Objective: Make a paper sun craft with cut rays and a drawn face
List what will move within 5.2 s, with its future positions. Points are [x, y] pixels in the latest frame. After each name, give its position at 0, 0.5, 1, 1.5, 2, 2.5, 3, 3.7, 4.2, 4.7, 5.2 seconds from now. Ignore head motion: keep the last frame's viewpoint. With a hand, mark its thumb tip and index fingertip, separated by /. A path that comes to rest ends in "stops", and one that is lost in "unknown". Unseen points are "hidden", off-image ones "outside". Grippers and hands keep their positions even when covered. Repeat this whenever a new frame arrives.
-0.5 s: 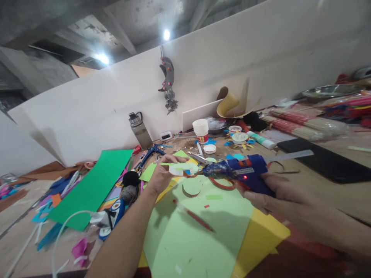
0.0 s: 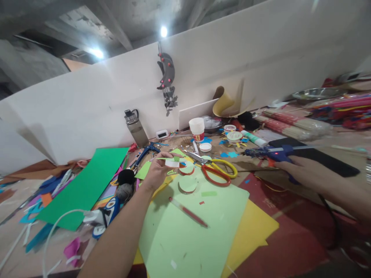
blue hot glue gun: [277, 155] [261, 163] [272, 164] stops
yellow paper sun craft with green rays: [174, 163] [173, 162] [173, 162] [168, 160] [174, 170] [180, 169] [180, 168] [182, 164] [183, 163] stops
small green paper strip: [209, 194] [209, 194] [206, 194] [199, 178] [191, 160] [199, 157] [200, 157] [201, 158] [202, 155] stops
left hand: [174, 166]/[170, 158] [174, 166]/[169, 157] [174, 167]/[169, 157] [169, 165]/[166, 157] [172, 167]/[171, 163] [179, 173]/[176, 164] [179, 173]/[178, 163] [181, 171]/[180, 164] [181, 169]/[182, 160] [183, 168]/[183, 158] [183, 166]/[183, 157]
right hand: [276, 158]/[281, 171] [257, 163]/[264, 165] [217, 190]/[213, 190] [209, 185]/[208, 187] [194, 160]/[195, 163] [194, 161]/[192, 162] [194, 159]/[192, 162] [194, 162]/[192, 163] [196, 158]/[194, 161] [196, 155]/[194, 157] [194, 158]/[190, 155]

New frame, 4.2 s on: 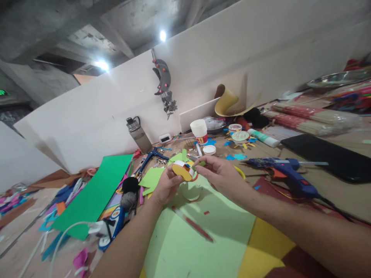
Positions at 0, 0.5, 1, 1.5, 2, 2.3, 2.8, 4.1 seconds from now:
left hand: [182, 177]/[183, 167] [184, 176]/[185, 164] [184, 174]/[184, 163] [184, 172]/[183, 165] [185, 173]/[183, 165] [185, 173]/[182, 166] [191, 179]/[185, 170] [184, 171]/[181, 164]
right hand: [196, 166]/[195, 169] [196, 163]/[195, 164] [194, 166]/[191, 162] [195, 166]/[191, 165] [194, 167]/[191, 163] [194, 167]/[193, 162] [194, 167]/[200, 154] [195, 165]/[201, 151]

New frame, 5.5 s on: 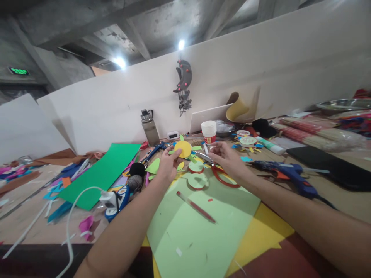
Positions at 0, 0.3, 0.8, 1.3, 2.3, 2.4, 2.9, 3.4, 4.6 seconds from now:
yellow paper sun craft with green rays: [183, 149] [183, 149] [185, 150] [185, 151] [201, 159] [201, 159] [178, 147] [177, 147] [199, 156]
left hand: [182, 149]/[174, 146] [182, 149]/[177, 148] [185, 151]/[180, 149] [186, 151]/[181, 149] [198, 158]/[195, 153] [198, 157]/[196, 156] [175, 145]/[173, 148] [175, 146]/[173, 148] [194, 154]/[197, 157]
right hand: [208, 152]/[210, 146] [206, 153]/[206, 146] [204, 156]/[201, 149] [203, 157]/[200, 149] [204, 157]/[206, 148] [204, 156]/[206, 148] [224, 137]/[222, 137] [208, 161]/[207, 164] [206, 153]/[206, 150]

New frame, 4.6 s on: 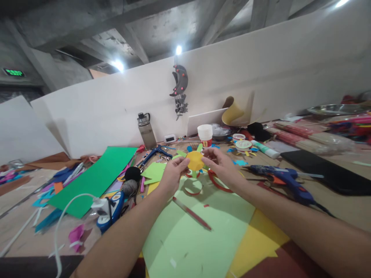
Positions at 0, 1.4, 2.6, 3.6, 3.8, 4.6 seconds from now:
yellow paper sun craft with green rays: [195, 161] [190, 157] [168, 152] stops
left hand: [190, 158]/[193, 161] [184, 155]/[186, 158] [165, 152]/[165, 154] [164, 151]/[165, 152] [164, 151]/[167, 151] [166, 150]/[169, 151]
right hand: [202, 157]/[202, 155] [211, 152]/[209, 144] unknown

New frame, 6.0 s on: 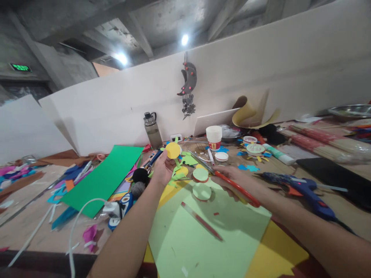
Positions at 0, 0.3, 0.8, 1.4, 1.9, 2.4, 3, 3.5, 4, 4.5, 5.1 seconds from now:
yellow paper sun craft with green rays: [173, 151] [173, 150] [172, 150] [176, 150] [174, 151] [174, 151] [174, 150] [174, 149] [177, 149] [189, 156] [192, 157]
scissors with red and yellow handles: [220, 175] [221, 175] [220, 175] [220, 172] [220, 173] [220, 173] [220, 174] [218, 170] stops
left hand: [166, 149]/[171, 150] [167, 149]/[171, 151] [167, 149]/[171, 151] [171, 150]/[175, 150] [168, 150]/[172, 150] [168, 149]/[172, 151] [169, 150]/[173, 149] [167, 150]/[170, 148] [177, 155]/[173, 150] [193, 162]/[187, 152] [197, 164]/[190, 155]
right hand: [210, 179]/[209, 177] [209, 178]/[210, 179] [207, 179]/[212, 180] [207, 176]/[217, 179] [208, 177]/[218, 182] [208, 177]/[217, 181] [207, 177]/[217, 181] [206, 174]/[215, 176] [208, 169]/[216, 173] [210, 168]/[218, 176] [209, 169]/[216, 176]

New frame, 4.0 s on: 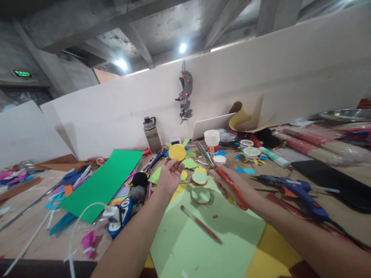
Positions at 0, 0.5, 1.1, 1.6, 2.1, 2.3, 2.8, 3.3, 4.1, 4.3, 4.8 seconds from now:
yellow paper sun craft with green rays: [177, 153] [188, 159] [191, 161] [192, 161] [192, 161] [192, 162] [178, 158] [170, 150] [172, 152] stops
scissors with red and yellow handles: [218, 170] [218, 172] [217, 172] [217, 172] [216, 172] [217, 172] [218, 171] [217, 176] stops
left hand: [177, 159]/[173, 154] [192, 166]/[187, 156] [196, 167]/[189, 159] [197, 169]/[189, 160] [197, 168]/[190, 160] [196, 169]/[189, 160] [186, 161]/[181, 155] [171, 154]/[170, 154] [174, 155]/[172, 154] stops
right hand: [207, 172]/[215, 176] [209, 171]/[216, 179] [208, 173]/[215, 179] [209, 172]/[216, 179] [210, 171]/[217, 180] [208, 173]/[217, 181] [207, 173]/[215, 179] [207, 178]/[216, 182] [206, 181]/[211, 185] stops

